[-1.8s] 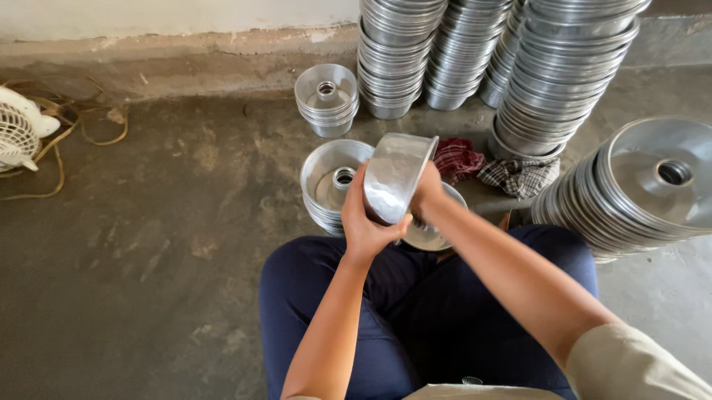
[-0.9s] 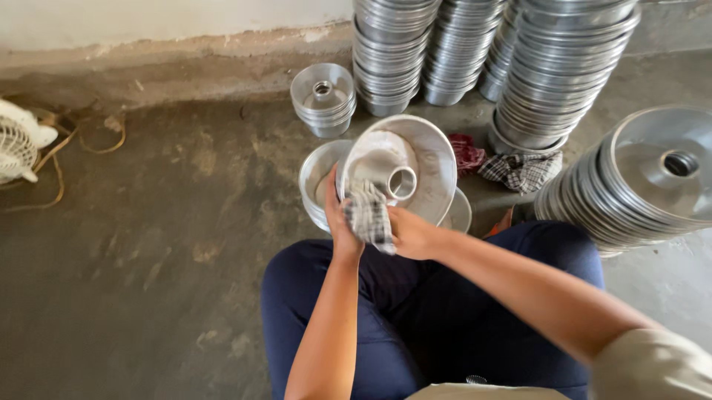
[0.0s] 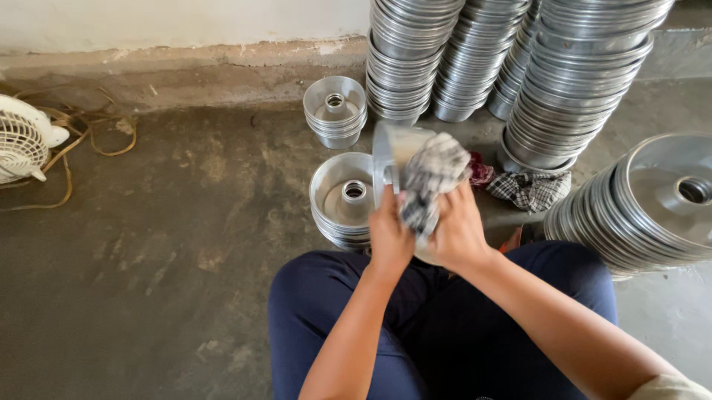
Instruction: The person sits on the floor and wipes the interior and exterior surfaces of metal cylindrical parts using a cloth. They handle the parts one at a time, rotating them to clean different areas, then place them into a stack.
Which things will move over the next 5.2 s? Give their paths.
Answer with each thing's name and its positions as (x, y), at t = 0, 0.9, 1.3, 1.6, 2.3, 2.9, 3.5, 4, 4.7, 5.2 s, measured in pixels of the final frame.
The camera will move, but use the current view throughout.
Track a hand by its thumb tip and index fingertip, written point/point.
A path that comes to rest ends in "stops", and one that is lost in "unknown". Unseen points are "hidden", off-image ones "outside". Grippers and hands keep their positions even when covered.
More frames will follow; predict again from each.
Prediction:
aluminium tube cake pan: (409, 183) (430, 196) (409, 188) (412, 187) (432, 197) (436, 184) outside (707, 174) (692, 186) (692, 186)
black and white checkered cloth: (431, 178) (493, 141) (457, 175) (425, 159) (464, 178) (495, 194) outside outside (607, 202) (391, 193)
left hand: (405, 194)/(403, 187) (360, 185)/(376, 180) (357, 201)/(371, 183) (384, 203)/(393, 193) (407, 213)/(418, 216) (455, 218)/(440, 212) (606, 183)/(615, 102) (619, 190)/(599, 139) (548, 177)/(544, 148) (310, 205)/(294, 188)
right hand: (409, 218)/(415, 179) (505, 159)/(482, 157) (445, 204)/(444, 180) (428, 197)/(424, 173) (433, 215)/(426, 197) (509, 184)/(484, 182) (708, 214)/outside outside (631, 200)/(639, 176) (385, 193)/(395, 182)

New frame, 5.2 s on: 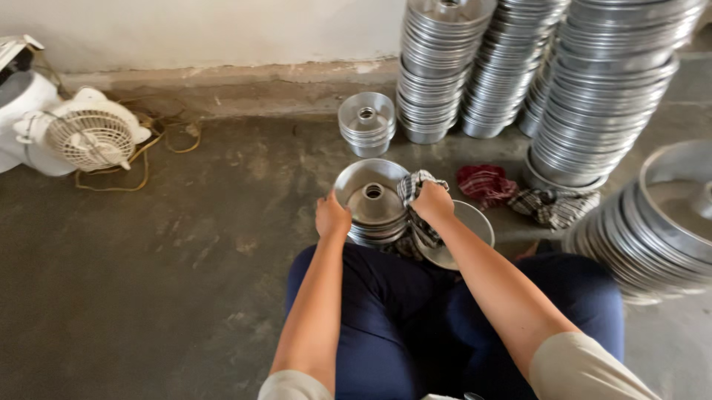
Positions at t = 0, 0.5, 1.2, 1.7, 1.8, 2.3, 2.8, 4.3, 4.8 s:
aluminium tube cake pan: (373, 192) (369, 190) (392, 165) (470, 175) (472, 178) (437, 179) (425, 192) stops
black and white checkered cloth: (421, 200) (412, 208) (472, 182) (527, 197) (526, 197) (511, 183) hidden (411, 214) (417, 222)
left hand: (345, 205)/(331, 189) (336, 202)/(329, 200) (388, 196)/(347, 150) (447, 220)/(437, 151) (447, 222)/(442, 154) (411, 191)/(392, 166) (417, 218)/(390, 180) (402, 212)/(376, 180) (405, 214)/(383, 177)
right hand: (414, 199)/(425, 190) (404, 196)/(421, 189) (482, 180)/(481, 166) (541, 189)/(543, 181) (537, 187)/(539, 182) (530, 181)/(517, 173) (413, 193)/(417, 181) (401, 221)/(403, 230) (409, 232)/(422, 241)

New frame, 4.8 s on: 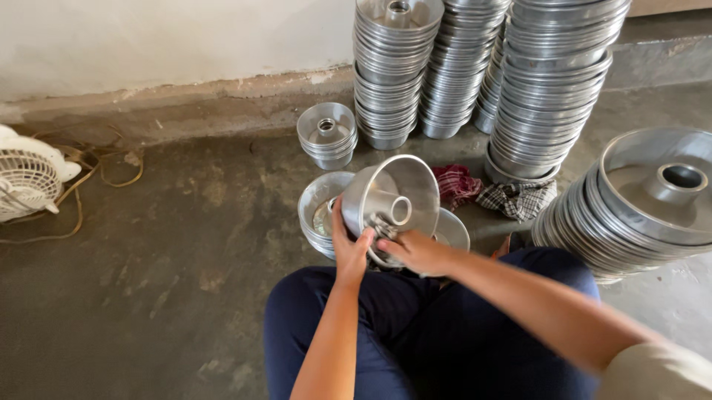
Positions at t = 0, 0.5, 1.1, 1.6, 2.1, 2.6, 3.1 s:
aluminium tube cake pan: (393, 207) (398, 206) (405, 212) (415, 211) (416, 204) (412, 216) (404, 218)
black and white checkered cloth: (384, 233) (412, 188) (387, 242) (399, 252) (391, 227) (387, 242) (383, 242)
left hand: (371, 230)/(344, 193) (381, 231)/(353, 195) (374, 229)/(359, 196) (395, 229)/(368, 201) (387, 213)/(359, 184) (377, 218)/(363, 194) (374, 217)/(356, 191)
right hand: (378, 246)/(391, 252) (401, 238)/(410, 212) (378, 272)/(369, 243) (397, 268)/(387, 254) (406, 257)/(404, 245) (391, 269)/(385, 238) (397, 262)/(383, 248)

